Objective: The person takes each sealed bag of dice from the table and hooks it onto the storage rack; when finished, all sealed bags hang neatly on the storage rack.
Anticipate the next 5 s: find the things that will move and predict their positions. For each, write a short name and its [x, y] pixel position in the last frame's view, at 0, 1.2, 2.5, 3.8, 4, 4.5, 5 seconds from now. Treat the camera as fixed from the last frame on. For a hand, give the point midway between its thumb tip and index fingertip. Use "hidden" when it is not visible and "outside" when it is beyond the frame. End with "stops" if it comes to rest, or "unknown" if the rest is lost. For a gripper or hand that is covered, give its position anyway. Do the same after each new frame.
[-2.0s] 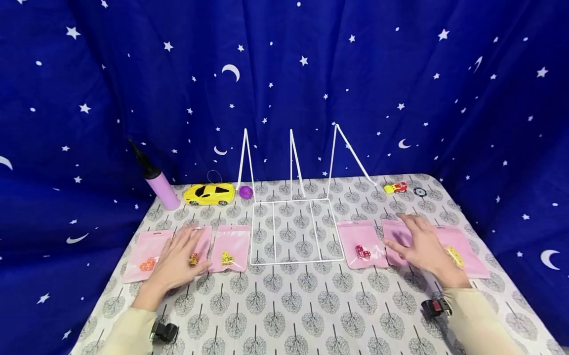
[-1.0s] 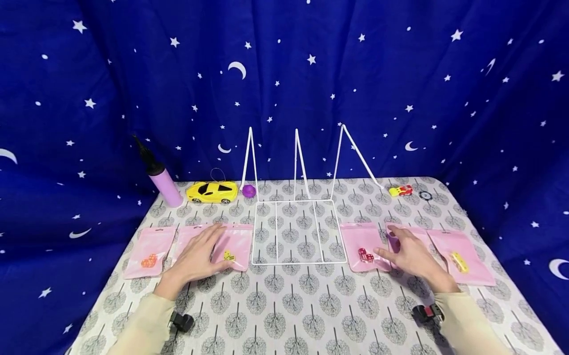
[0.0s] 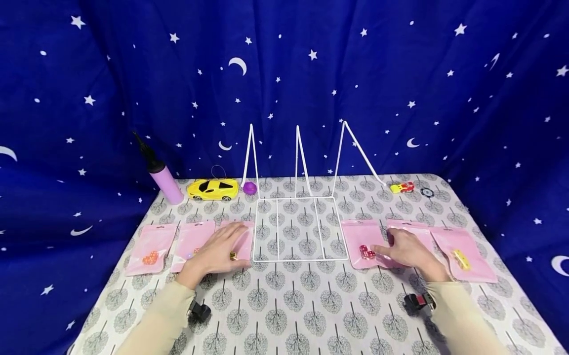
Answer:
left hand: [258, 244] [263, 246] [269, 244] unknown

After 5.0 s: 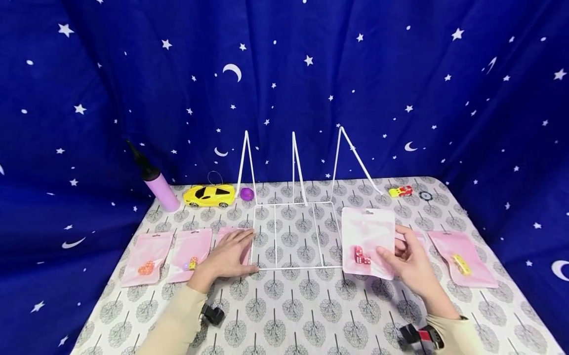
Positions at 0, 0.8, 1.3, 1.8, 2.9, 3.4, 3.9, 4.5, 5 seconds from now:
pink sealed bag with red dice: [368, 243] [370, 244] [372, 242] [373, 231] [371, 230] [377, 227] [374, 221] [367, 205] [363, 196]
right hand: [392, 240] [397, 243] [399, 238] [400, 228] [396, 223] [401, 221] [399, 215] [390, 201] [384, 196]

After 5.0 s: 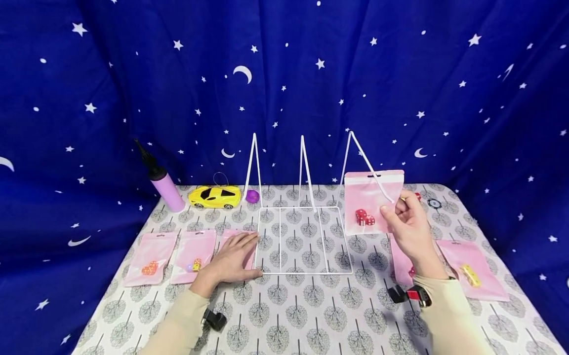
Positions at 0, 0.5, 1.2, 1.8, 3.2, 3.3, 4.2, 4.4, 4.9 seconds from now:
pink sealed bag with red dice: [372, 202] [370, 197] [365, 187] [362, 181] [356, 169] [355, 169] [356, 167] stops
right hand: [394, 203] [391, 199] [385, 189] [382, 182] [375, 174] [375, 177] [380, 187] [380, 189] [383, 196]

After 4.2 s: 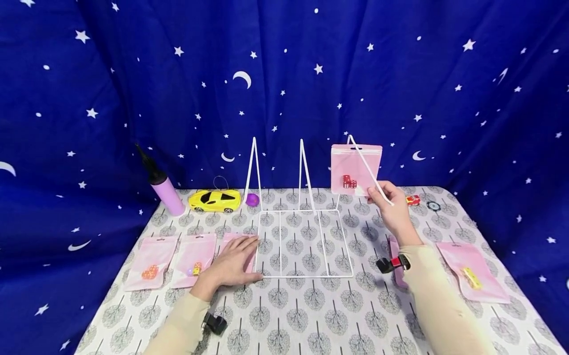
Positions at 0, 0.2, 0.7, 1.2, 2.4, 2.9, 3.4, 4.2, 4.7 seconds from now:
right hand: [378, 189] [379, 191] [382, 198] [396, 214] [431, 239] [435, 245] [441, 253] [438, 262] [438, 263]

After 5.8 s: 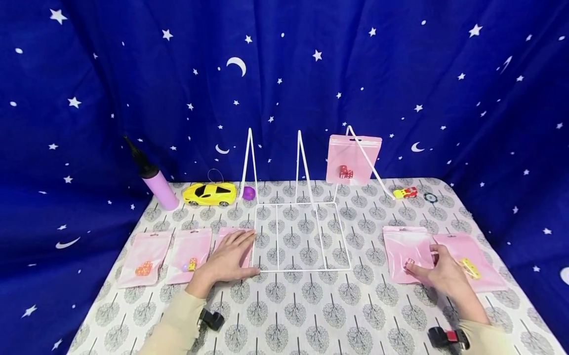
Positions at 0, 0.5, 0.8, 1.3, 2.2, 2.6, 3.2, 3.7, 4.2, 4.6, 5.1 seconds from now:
pink sealed bag with red dice: [409, 254] [404, 252] [405, 251] [405, 250] [403, 247] [400, 246] [400, 248] [400, 250] [402, 250] [403, 245] [400, 234]
right hand: [430, 256] [424, 254] [425, 253] [426, 254] [422, 255] [422, 255] [421, 258] [422, 262] [424, 262] [423, 257] [418, 245]

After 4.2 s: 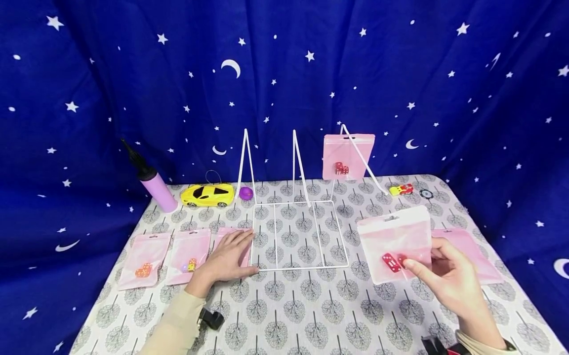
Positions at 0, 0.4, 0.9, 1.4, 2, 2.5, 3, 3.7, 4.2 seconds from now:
pink sealed bag with red dice: [397, 245] [396, 239] [393, 228] [389, 222] [384, 221] [378, 214] [372, 203] [364, 187] [361, 180]
right hand: [419, 256] [417, 251] [412, 239] [408, 233] [402, 230] [393, 221] [389, 211] [382, 196] [379, 189]

